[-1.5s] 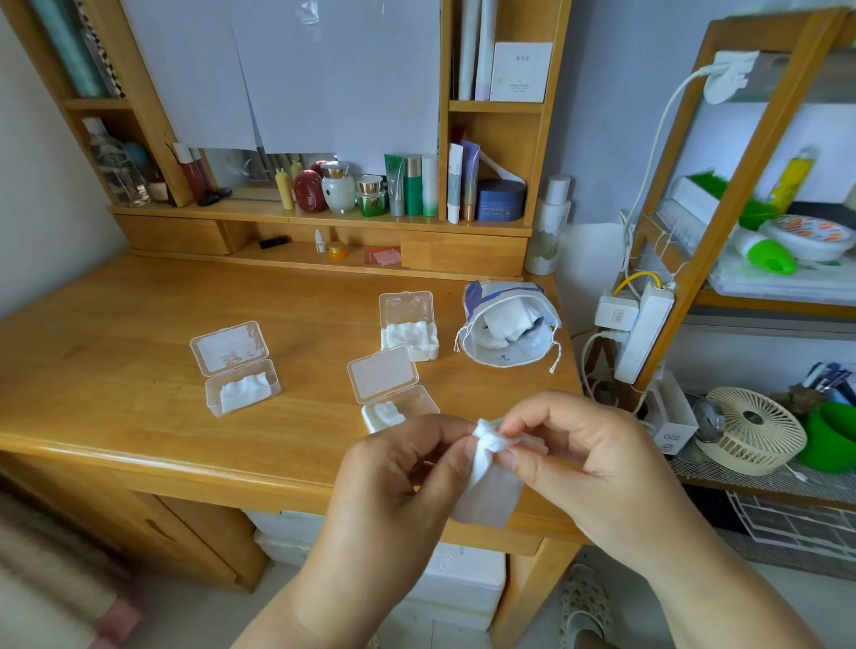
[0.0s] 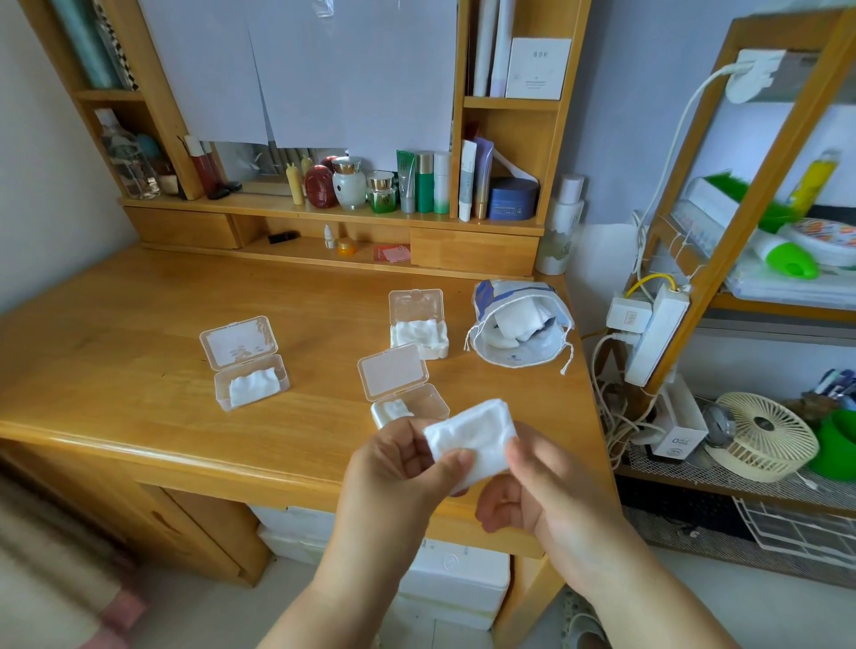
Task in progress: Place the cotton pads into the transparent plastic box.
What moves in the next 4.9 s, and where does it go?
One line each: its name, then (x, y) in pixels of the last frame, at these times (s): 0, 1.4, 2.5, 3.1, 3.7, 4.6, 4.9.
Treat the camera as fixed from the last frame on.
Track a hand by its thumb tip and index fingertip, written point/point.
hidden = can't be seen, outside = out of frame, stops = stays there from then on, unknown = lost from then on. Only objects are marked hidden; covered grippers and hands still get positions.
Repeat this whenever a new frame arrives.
clear plastic box with hinged lid: (403, 391) (401, 415) (412, 410) stops
white cotton pad: (471, 443) (409, 421) (422, 434) (403, 435) stops
left hand: (468, 454)/(461, 442) (390, 410)/(402, 397) (411, 419)/(407, 390) (386, 467)/(394, 464) (370, 471)/(392, 459) (374, 468)/(403, 453) (370, 468)/(377, 455)
right hand: (493, 444)/(458, 449) (433, 431)/(431, 396) (435, 438)/(437, 450) (408, 456)/(414, 459) (411, 475)/(406, 449) (418, 474)/(410, 442) (421, 471)/(432, 466)

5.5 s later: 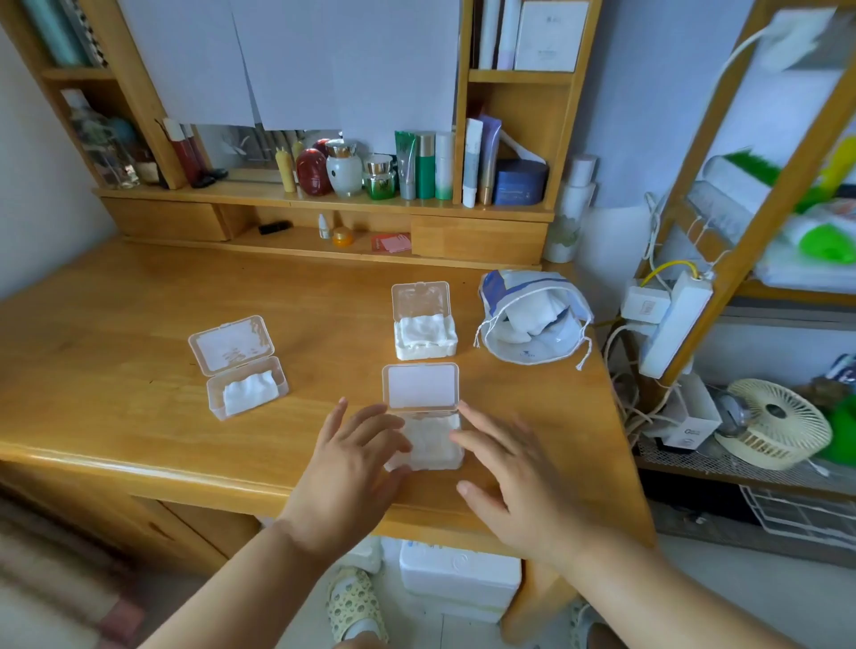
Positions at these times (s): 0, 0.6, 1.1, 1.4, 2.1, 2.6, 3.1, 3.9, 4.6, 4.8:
white cotton pad: hidden hidden (517, 319) (544, 346) (484, 425) (442, 440) (455, 460) (467, 477) (486, 494) (487, 501)
left hand: (403, 470)/(405, 460) (486, 328)/(506, 295) (481, 333)/(497, 308) (520, 325)/(514, 301) (477, 420)/(465, 429) (456, 436)/(456, 431) (453, 453)/(448, 440) (458, 446)/(467, 426) (462, 450)/(477, 471) (464, 456)/(479, 476)
right hand: (457, 480)/(445, 440) (511, 345)/(517, 339) (517, 326)/(513, 330) (551, 347)/(562, 323) (482, 437)/(468, 434) (454, 447)/(450, 453) (460, 438)/(456, 431) (485, 443)/(486, 443) (494, 443)/(490, 447) (489, 444)/(482, 454)

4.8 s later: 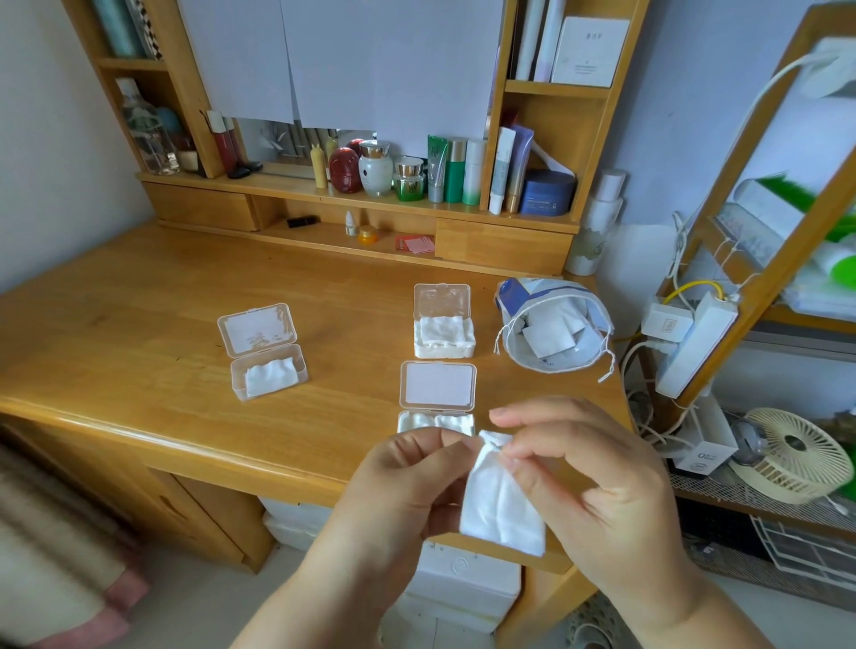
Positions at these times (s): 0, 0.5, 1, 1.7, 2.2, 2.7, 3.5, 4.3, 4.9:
white cotton pad: (503, 494) (511, 484) (475, 469) (428, 417) (420, 433) (434, 436) (428, 436) (427, 441) (434, 439)
left hand: (483, 449)/(496, 470) (512, 450)/(500, 456) (445, 449)/(437, 448) (418, 438)/(422, 426) (402, 444)/(415, 436) (415, 467)/(418, 459) (413, 468)/(421, 457) (416, 467)/(412, 459) (410, 475)/(404, 461)
right hand: (510, 439)/(501, 448) (499, 437)/(503, 411) (470, 425)/(463, 438) (452, 412)/(432, 402) (436, 420)/(412, 431) (444, 417)/(422, 417) (439, 472)/(440, 474) (439, 453)/(457, 474) (449, 477)/(445, 450)

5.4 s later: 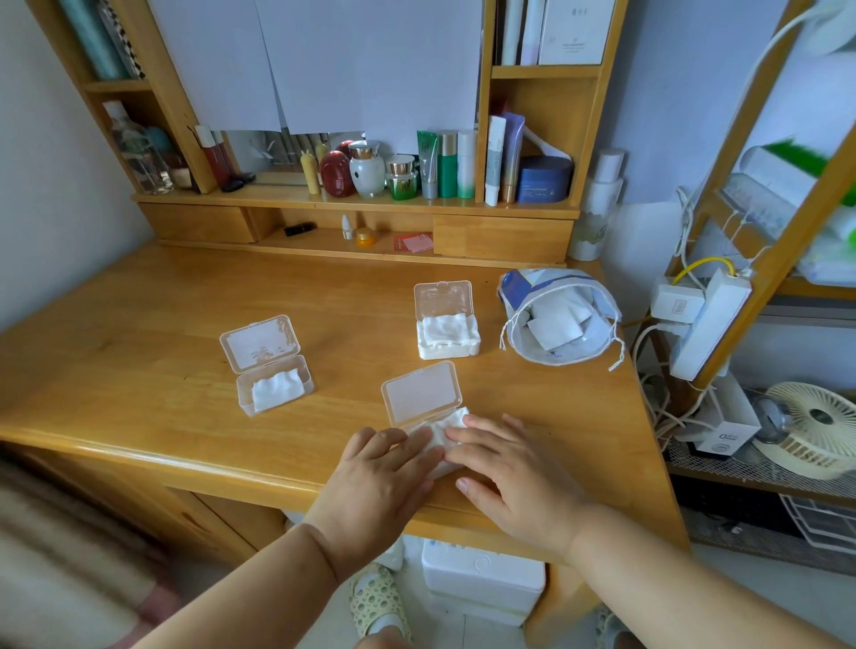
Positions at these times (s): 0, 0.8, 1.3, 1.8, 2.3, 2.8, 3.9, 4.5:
white cotton pad: hidden hidden (557, 332) (555, 373) (508, 481) (431, 461) (424, 431) (457, 445)
left hand: (427, 482)/(434, 454) (516, 428)/(518, 392) (544, 329)/(527, 316) (534, 384)/(547, 381) (507, 473)/(520, 506) (424, 456)/(414, 471) (404, 428)/(416, 427) (439, 433)/(452, 428)
right hand: (458, 478)/(442, 457) (557, 386)/(563, 356) (555, 389)/(554, 352) (599, 364)/(580, 374) (504, 469)/(503, 423) (495, 441)/(485, 444) (469, 460)/(453, 372) (456, 476)/(469, 414)

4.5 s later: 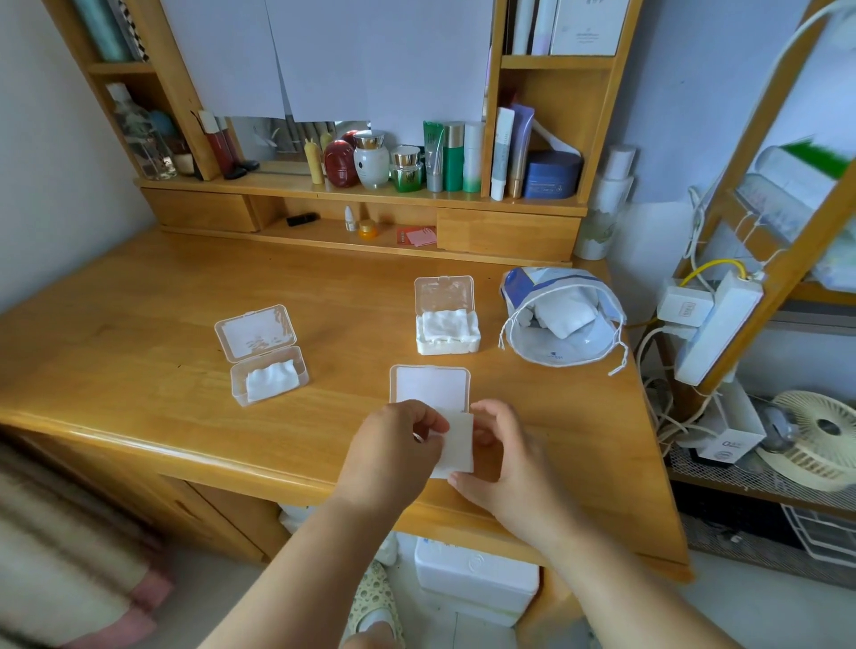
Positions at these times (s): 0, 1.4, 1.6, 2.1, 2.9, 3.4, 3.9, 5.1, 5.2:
white cotton pad: (452, 443) (440, 432) (438, 432) (438, 429) (417, 429) (423, 440) stops
left hand: (433, 430)/(448, 425) (432, 473)/(450, 472) (438, 479)/(462, 466) (424, 475)/(448, 474) (412, 482)/(432, 470) (407, 461)/(416, 421) (425, 464)/(421, 437) (425, 458)/(405, 460) (423, 458)/(406, 456)
right hand: (450, 475)/(465, 412) (449, 468)/(472, 447) (455, 468)/(481, 453) (454, 474)/(476, 444) (452, 480)/(433, 447) (437, 483)/(431, 447) (444, 479)/(432, 446) (449, 470)/(435, 451) (452, 474)/(439, 454)

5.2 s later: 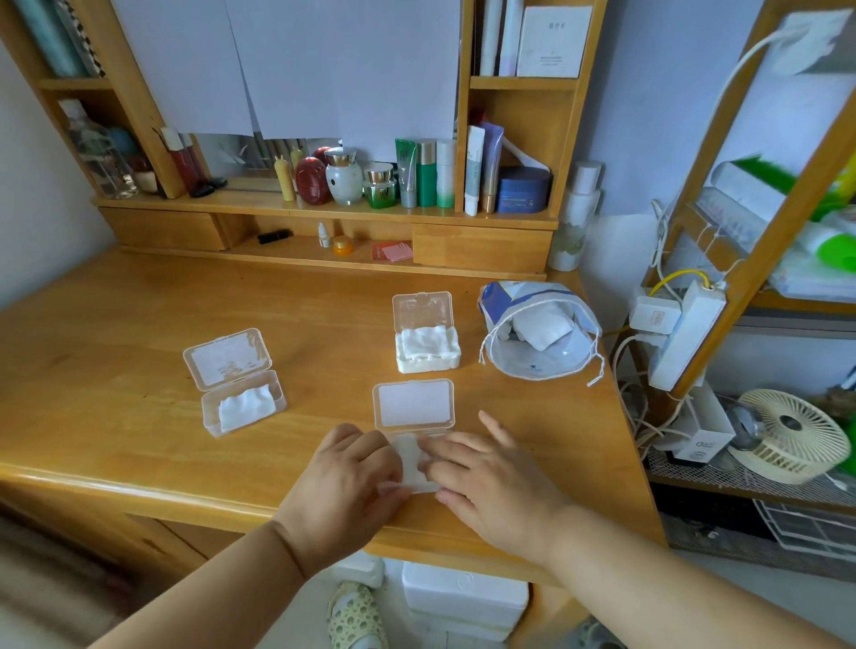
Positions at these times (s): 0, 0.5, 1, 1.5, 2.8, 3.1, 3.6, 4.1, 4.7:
white cotton pad: (413, 462) (417, 462) (415, 462) (412, 461) (424, 461) (426, 458) (421, 461) (396, 451) (396, 451)
white cotton pad: hidden hidden hidden hidden hidden hidden hidden (566, 323) (551, 335)
left hand: (409, 482)/(391, 482) (408, 482)/(393, 484) (407, 484)/(395, 483) (408, 481)/(392, 484) (406, 484)/(406, 456) (408, 486)/(413, 474) (404, 503)/(412, 474) (545, 406)/(551, 382) (533, 329)/(535, 326)
right hand: (438, 496)/(424, 477) (454, 490)/(439, 482) (449, 492)/(435, 483) (443, 494)/(431, 482) (450, 490)/(429, 473) (445, 492)/(416, 478) (440, 503)/(417, 452) (544, 415)/(544, 371) (543, 401)/(538, 360)

